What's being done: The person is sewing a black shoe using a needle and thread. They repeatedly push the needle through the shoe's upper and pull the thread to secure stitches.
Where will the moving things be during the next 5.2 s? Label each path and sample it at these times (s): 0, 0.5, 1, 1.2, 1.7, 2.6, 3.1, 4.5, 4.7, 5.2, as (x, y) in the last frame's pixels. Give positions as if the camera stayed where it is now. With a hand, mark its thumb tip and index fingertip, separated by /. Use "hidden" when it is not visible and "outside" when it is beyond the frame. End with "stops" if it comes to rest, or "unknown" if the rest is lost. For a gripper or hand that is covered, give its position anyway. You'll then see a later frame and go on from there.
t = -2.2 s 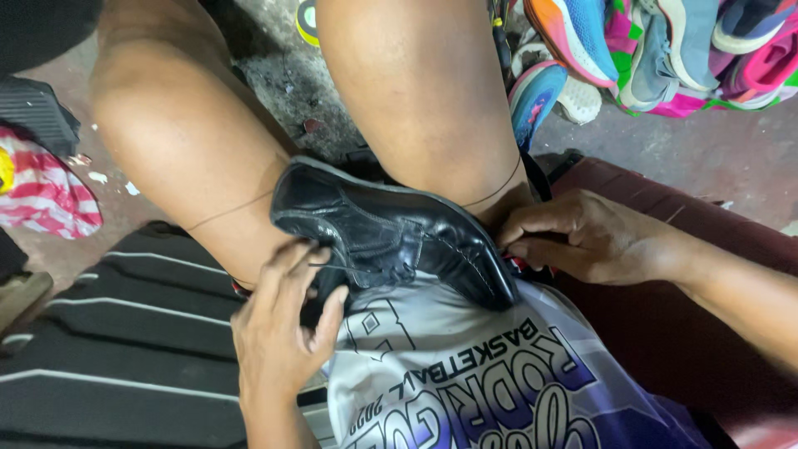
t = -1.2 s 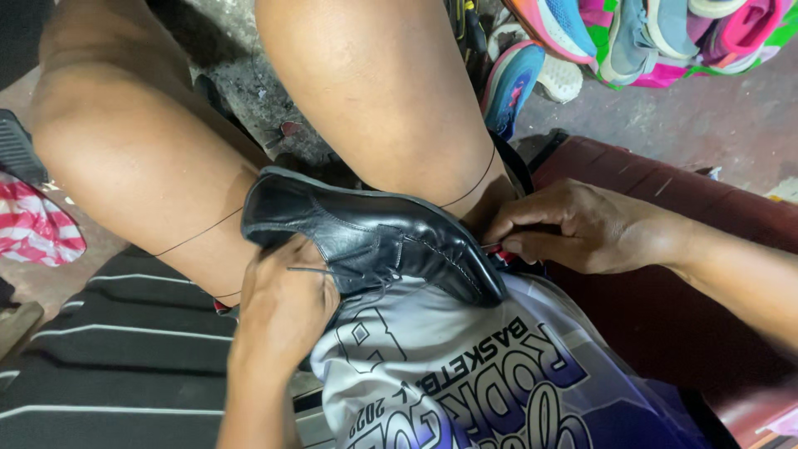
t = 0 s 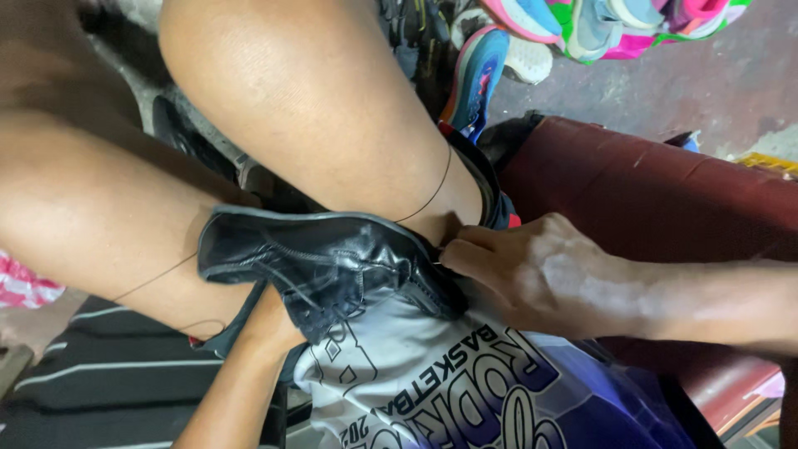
black leather shoe: (330, 262) (326, 261) (324, 264) (317, 268) (331, 263) (331, 263) (323, 261) (317, 252) (326, 253) (355, 244)
stitching awl needle: (441, 258) (432, 256) (448, 255) hidden hidden (469, 273) (447, 287) hidden hidden hidden
black thread: (157, 277) (155, 273) (148, 279) (140, 281) (148, 279) (355, 302) (367, 299) (159, 271) (166, 277) (162, 258)
left hand: (358, 278)/(356, 246) (348, 282)/(347, 255) (331, 288)/(335, 264) (319, 280)/(322, 270) (269, 314)/(248, 291) (375, 301)/(384, 262) (352, 305)/(347, 274) (461, 317)/(422, 187) (470, 300)/(419, 163) (356, 289)/(366, 256)
right hand: (476, 301)/(455, 255) (471, 288)/(448, 260) (451, 272)/(476, 249) (457, 259)/(493, 232) (495, 255)/(536, 220) (455, 294)/(454, 292) (433, 302)/(424, 285) (620, 19)/outside (542, 180)/(525, 131) (483, 267)/(439, 226)

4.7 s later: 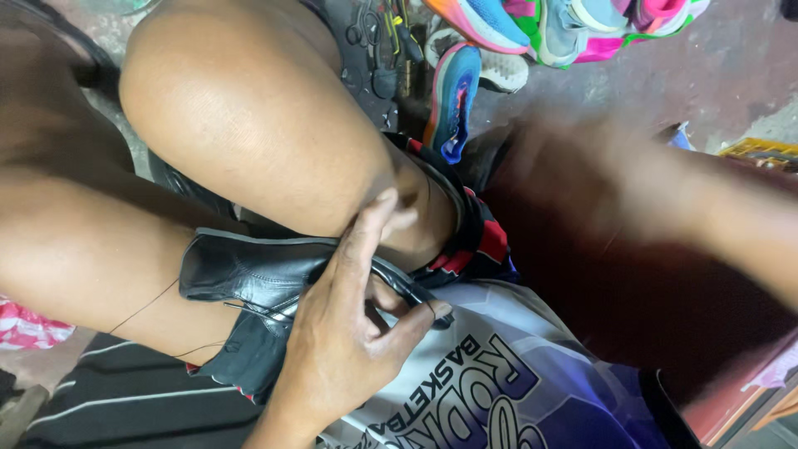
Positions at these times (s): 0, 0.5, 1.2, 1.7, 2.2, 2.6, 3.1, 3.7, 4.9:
black leather shoe: (294, 272) (326, 261) (297, 272) (300, 275) (304, 278) (311, 276) (308, 281) (307, 289) (320, 417)
stitching awl needle: hidden hidden hidden (437, 262) (439, 263) (443, 262) (452, 246) (466, 219) hidden
black thread: (145, 306) (143, 287) (156, 294) (162, 284) (149, 294) (145, 288) (137, 291) (120, 296) (120, 297)
left hand: (444, 307)/(377, 180) (332, 304)/(335, 272) (206, 333)/(221, 335) (196, 328)/(163, 376) (54, 368)/(45, 373) (276, 309)/(268, 301) (313, 304)/(310, 281) (306, 330)/(312, 291) (79, 448)/(51, 367)
right hand: (510, 185)/(489, 139) (458, 274)/(414, 237) (415, 311)/(389, 242) (409, 320)/(392, 253) (409, 315)/(388, 253) (415, 315)/(393, 253) (486, 317)/(438, 221) (444, 249)/(456, 257) (464, 116)/(431, 44)

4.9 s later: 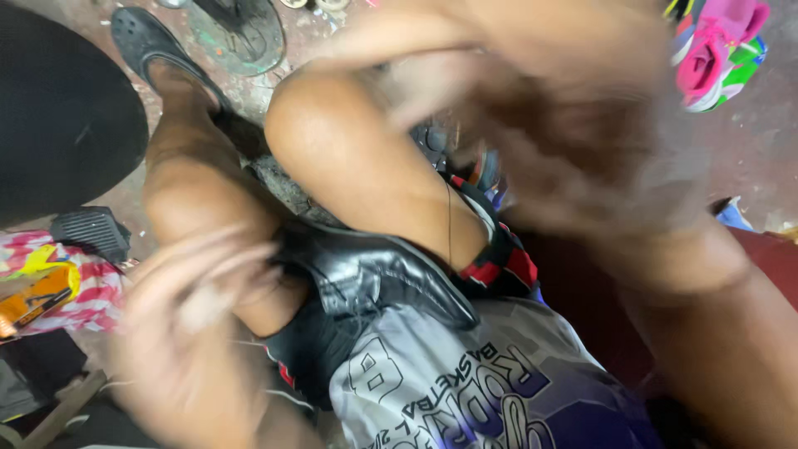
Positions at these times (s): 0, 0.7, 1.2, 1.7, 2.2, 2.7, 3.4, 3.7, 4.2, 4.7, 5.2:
black leather shoe: (372, 274) (372, 274) (372, 274) (372, 274) (372, 274) (372, 274) (376, 271) (372, 273) (371, 272) (372, 264) (368, 258)
stitching awl needle: hidden hidden hidden (202, 412) (228, 362) (309, 335) (410, 302) (423, 324) (427, 331) (433, 317) (436, 308)
left hand: (244, 284)/(228, 251) (574, 268)/(533, 249) (537, 261)/(521, 255) (640, 420)/(626, 394) (705, 436)/(692, 416) (554, 404)/(543, 393) (412, 348)/(395, 323) (419, 359)/(394, 335) (418, 353)/(393, 325) (422, 331)/(405, 293) (373, 291)/(350, 270)
right hand: (471, 108)/(454, 72) outside outside (251, 424)/(255, 425) (280, 372)/(288, 382) (368, 254)/(356, 265) (456, 295)/(422, 297) (462, 327)/(429, 322) (468, 340)/(432, 325) (482, 321)/(441, 314) (481, 309)/(461, 305)

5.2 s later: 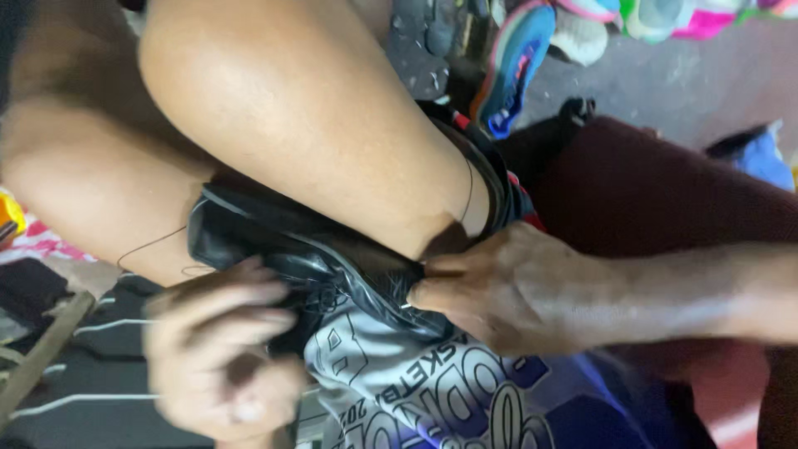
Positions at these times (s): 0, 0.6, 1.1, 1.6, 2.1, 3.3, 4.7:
black leather shoe: (317, 257) (321, 272) (322, 274) (313, 274) (330, 273) (365, 245) (351, 268)
stitching awl needle: (409, 303) (427, 280) (418, 278) (404, 281) (420, 284) (477, 232) (461, 235)
black thread: (145, 247) (155, 267) (156, 272) (152, 279) (161, 273) (200, 245) (198, 266)
left hand: (316, 326)/(285, 295) (363, 348)/(354, 271) (408, 310)/(403, 291) (410, 302)/(391, 280) (407, 310)/(389, 280) (170, 326)/(175, 327) (331, 296)/(338, 289)
right hand: (463, 304)/(440, 298) (468, 284)/(436, 276) (464, 294)/(435, 276) (447, 294)/(440, 277) (454, 284)/(457, 291) (497, 236)/(471, 238) (484, 225)/(466, 233)

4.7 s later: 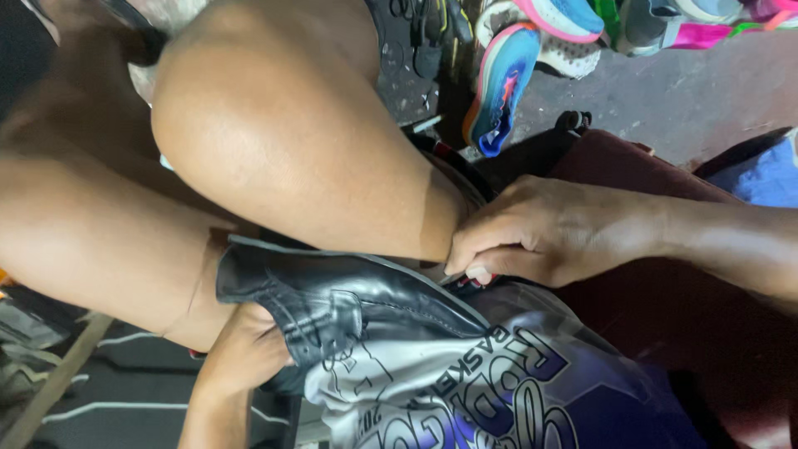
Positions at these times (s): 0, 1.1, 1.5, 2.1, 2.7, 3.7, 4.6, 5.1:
black leather shoe: (344, 297) (325, 295) (320, 295) (328, 291) (324, 295) (297, 302) (288, 300) (287, 303)
stitching awl needle: (451, 278) (405, 294) (399, 297) hidden hidden (459, 297) (442, 312) (556, 295)
black thread: (194, 293) (238, 234) (235, 240) (241, 227) (444, 268) (433, 298) (432, 361) (452, 304)
left hand: (326, 322)/(333, 314) (347, 317)/(350, 314) (347, 314)/(350, 297) (328, 312)/(328, 311) (320, 321)/(321, 303) (398, 303)/(399, 289) (429, 368)/(408, 262) (443, 355)/(439, 281)
right hand: (474, 270)/(457, 274) (433, 337)/(417, 303) (436, 321)/(401, 290) (444, 313)/(450, 299) (467, 256)/(509, 224) (443, 349)/(423, 294) (428, 340)/(432, 321) (487, 333)/(497, 317)

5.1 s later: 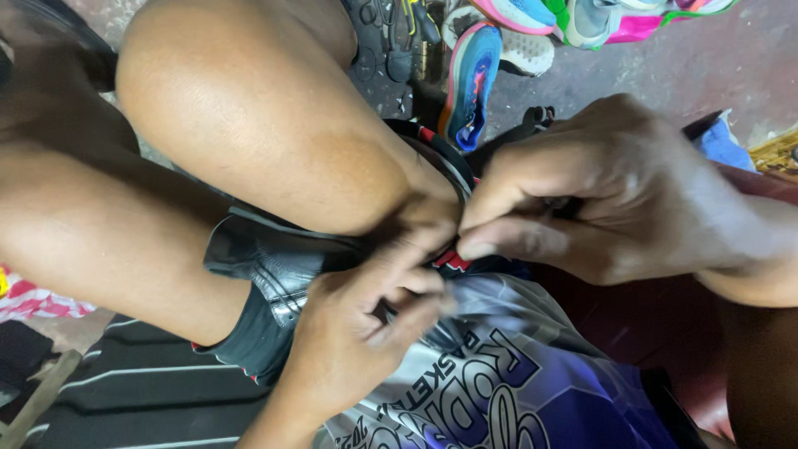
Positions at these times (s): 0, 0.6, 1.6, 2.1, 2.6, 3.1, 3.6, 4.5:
black leather shoe: (287, 262) (287, 259) (283, 265) (311, 267) (278, 298) (275, 311) (271, 304) (295, 300)
stitching awl needle: (549, 206) (422, 276) (432, 288) (438, 277) (428, 262) (422, 271) (423, 266) hidden
black thread: (451, 243) (391, 283) (438, 298) (434, 202) (446, 192) (431, 201) (439, 192) (432, 193)
left hand: (445, 308)/(436, 227) (434, 305)/(381, 202) (444, 303)/(386, 175) (273, 312)/(260, 275) (267, 342)/(257, 351) (256, 356)/(248, 354) (89, 405)/(83, 420) (318, 327)/(299, 305)
right hand: (489, 253)/(496, 241) (442, 259)/(448, 247) (462, 282)/(428, 243) (412, 343)/(379, 248) (401, 310)/(357, 255) (389, 325)/(354, 266) (389, 320)/(359, 261) (456, 322)/(399, 225)

